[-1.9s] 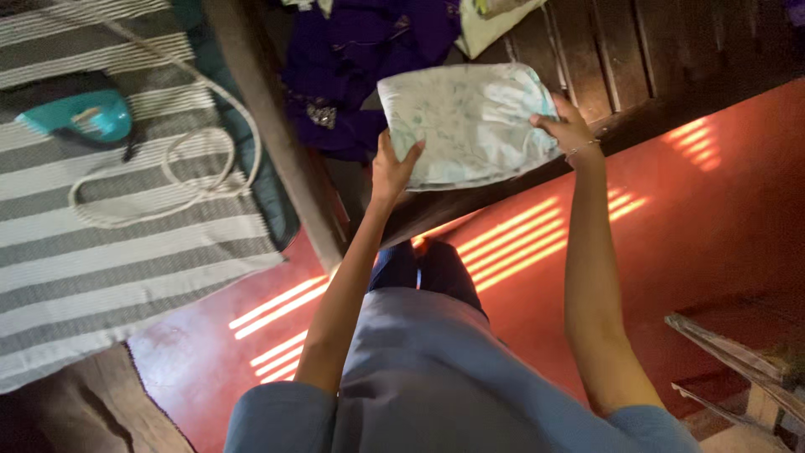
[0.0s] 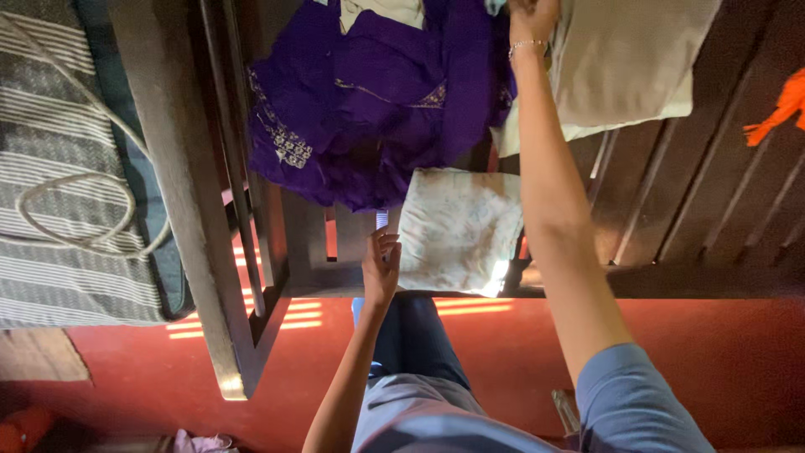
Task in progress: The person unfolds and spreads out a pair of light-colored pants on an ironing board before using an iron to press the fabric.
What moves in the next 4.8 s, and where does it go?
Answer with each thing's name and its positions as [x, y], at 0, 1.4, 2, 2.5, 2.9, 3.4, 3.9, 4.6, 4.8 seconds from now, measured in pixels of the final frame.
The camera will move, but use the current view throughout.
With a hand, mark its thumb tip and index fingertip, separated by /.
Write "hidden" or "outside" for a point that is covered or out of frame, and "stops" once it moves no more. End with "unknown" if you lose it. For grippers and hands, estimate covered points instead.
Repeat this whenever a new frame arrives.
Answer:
mint green pants: hidden [229, 452] outside outside outside outside outside outside outside
left hand: [396, 244]/[385, 227] outside/[255, 413] outside outside outside outside outside outside outside

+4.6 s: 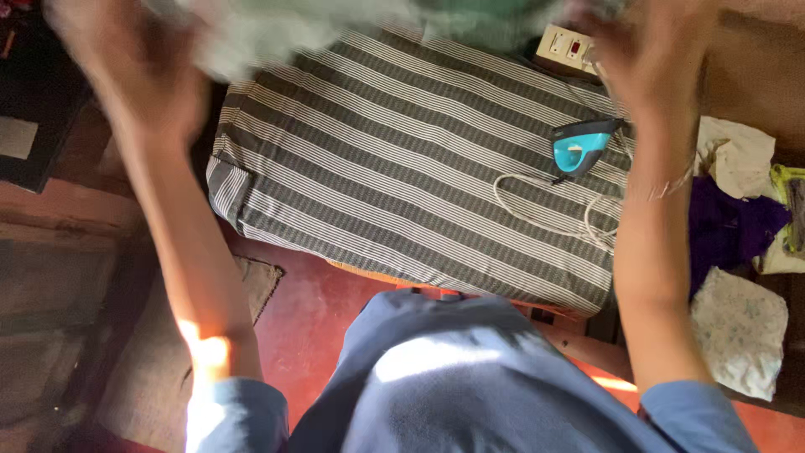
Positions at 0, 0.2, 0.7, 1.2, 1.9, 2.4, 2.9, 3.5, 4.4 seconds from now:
mint green pants: [365, 19] [398, 112] [400, 179] [404, 181] [427, 186] [469, 214] [434, 44] [411, 189] [398, 201]
left hand: [218, 54]/[192, 19] [342, 203]/[356, 184] [389, 276]/[394, 267] [408, 266]/[408, 259] [410, 237]/[422, 222] [400, 231]/[402, 202] [232, 40]/[232, 33] [429, 242]/[420, 211] [432, 260]/[419, 228]
right hand: [572, 24]/outside [520, 165]/[502, 144] [480, 242]/[483, 227] [494, 239]/[504, 232] [494, 267]/[490, 257] [607, 241]/[612, 221] [545, 52]/[555, 25] [479, 226]/[482, 221] [483, 120]/[496, 109]

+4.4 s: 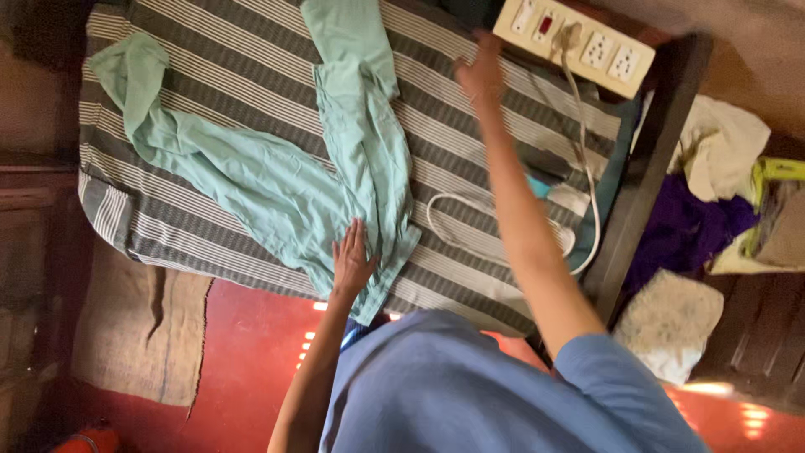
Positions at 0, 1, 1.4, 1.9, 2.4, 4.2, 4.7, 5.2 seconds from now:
mint green pants: [333, 182] [346, 185] [344, 187] [343, 189] [338, 201] [339, 174] [357, 187] [371, 210]
teal and black iron: [538, 186] [538, 186] [551, 178] [532, 165] stops
left hand: [378, 260]/[360, 223] [377, 294]/[383, 255] [373, 296]/[382, 256] [307, 232]/[270, 221] [277, 221]/[260, 209] [264, 38]/[238, 22] [345, 200]/[324, 175] [338, 207]/[330, 190]
right hand: [460, 52]/[482, 33] [528, 200]/[573, 177] [527, 188]/[563, 168] [424, 224]/[434, 220] [443, 262]/[464, 245] [401, 136]/[410, 113] [455, 229]/[469, 221] [466, 256]/[477, 250]

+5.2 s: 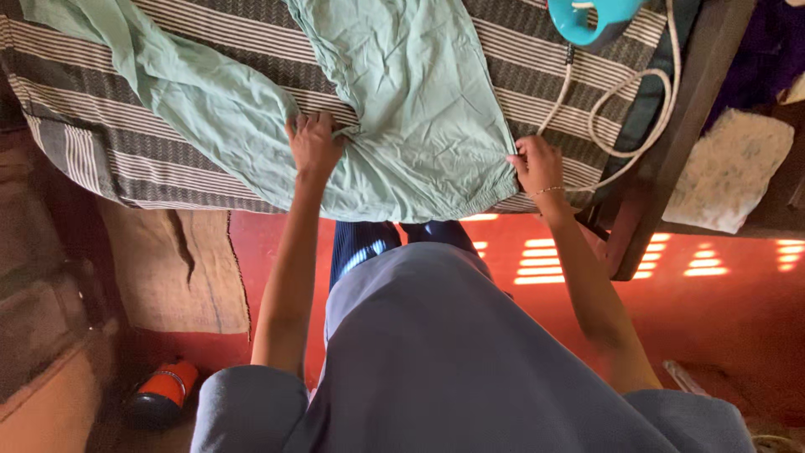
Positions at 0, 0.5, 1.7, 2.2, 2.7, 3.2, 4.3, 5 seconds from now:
mint green pants: [384, 132] [392, 131] [408, 120] [404, 116] [408, 130] [386, 132] [385, 125] [397, 121]
teal and black iron: [594, 18] [602, 13] [516, 101] [504, 107] [475, 81] [436, 114] [428, 100] [469, 62]
left hand: [345, 138]/[332, 120] [507, 194]/[517, 167] [488, 211]/[501, 185] [471, 200]/[477, 185] [378, 71]/[363, 70] [356, 68]/[348, 72] [409, 166]/[397, 141] [445, 155]/[435, 126]
right hand: [503, 159]/[514, 148] [585, 43]/[609, 32] [510, 100]/[528, 97] [499, 103]/[510, 98] [471, 86]/[488, 76] [431, 131]/[449, 115] [421, 106]/[443, 95] [462, 47]/[483, 38]

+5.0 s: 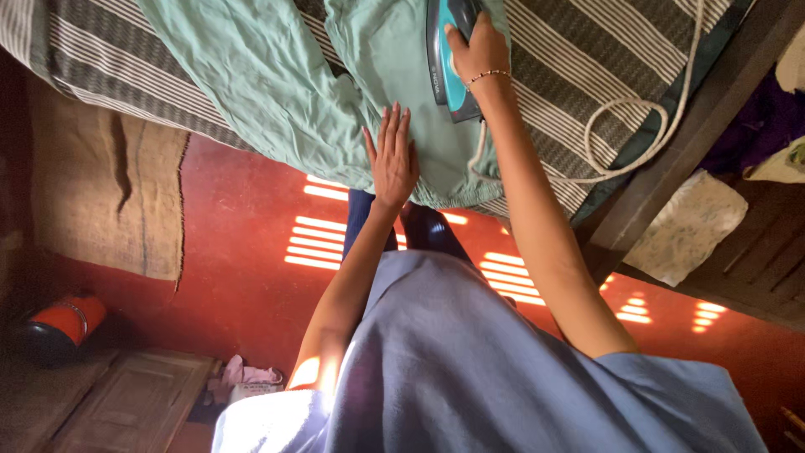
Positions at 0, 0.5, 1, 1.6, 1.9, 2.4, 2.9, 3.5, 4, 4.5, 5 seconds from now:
mint green pants: [365, 94] [364, 105] [362, 105] [352, 108] [356, 107] [366, 100] [342, 103] [319, 116] [314, 116] [309, 99] [357, 94]
teal and black iron: [453, 53] [483, 60] [555, 96] [481, 90] [460, 5] [444, 56] [399, 86] [353, 69] [351, 73] [347, 83] [526, 10]
left hand: [408, 145]/[403, 110] [457, 205]/[459, 183] [473, 226]/[485, 203] [462, 233]/[472, 215] [407, 189]/[411, 171] [343, 42]/[330, 48] [321, 63]/[319, 69] [301, 96]/[290, 86] [290, 96]/[275, 83] [279, 102]/[266, 91] [348, 97]/[325, 69]
right hand: [450, 35]/[474, 32] [481, 51]/[497, 54] [576, 88]/[585, 96] [494, 79]/[500, 82] outside [440, 43]/[460, 43] [394, 76]/[417, 71] [343, 58]/[372, 42] [343, 68]/[369, 47] [340, 85]/[363, 73] [531, 51]/[547, 26]

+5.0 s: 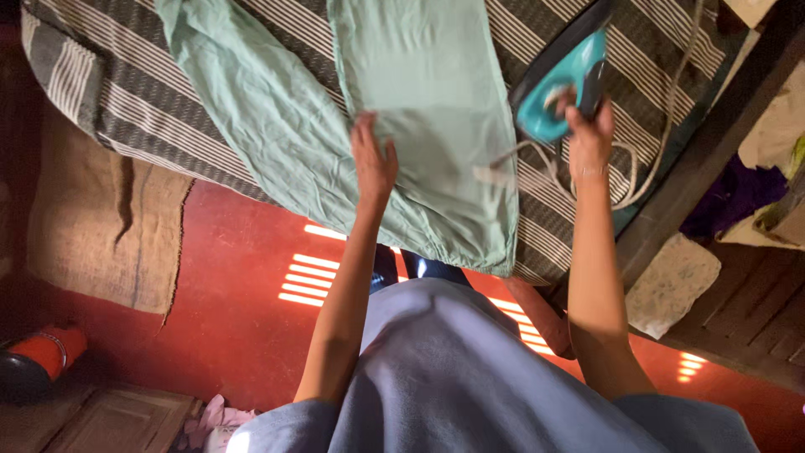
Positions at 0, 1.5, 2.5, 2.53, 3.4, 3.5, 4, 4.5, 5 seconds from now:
mint green pants: [396, 138] [391, 137] [392, 118] [391, 117] [383, 119] [386, 126] [389, 111] [384, 117] [378, 108]
teal and black iron: [562, 78] [611, 70] [461, 4] outside [410, 68] [409, 72] outside [371, 11] [415, 117]
left hand: [387, 140]/[370, 115] [462, 178]/[467, 146] [350, 71]/[344, 75] [349, 72]/[344, 76] outside outside [317, 41]/[288, 17] [323, 88]/[295, 66] [324, 80]/[294, 58]
right hand: [567, 114]/[579, 92] [596, 96]/[615, 78] outside outside [398, 56]/[419, 66] [399, 65]/[420, 78] outside [362, 0]/[388, 9] [407, 113]/[430, 117]

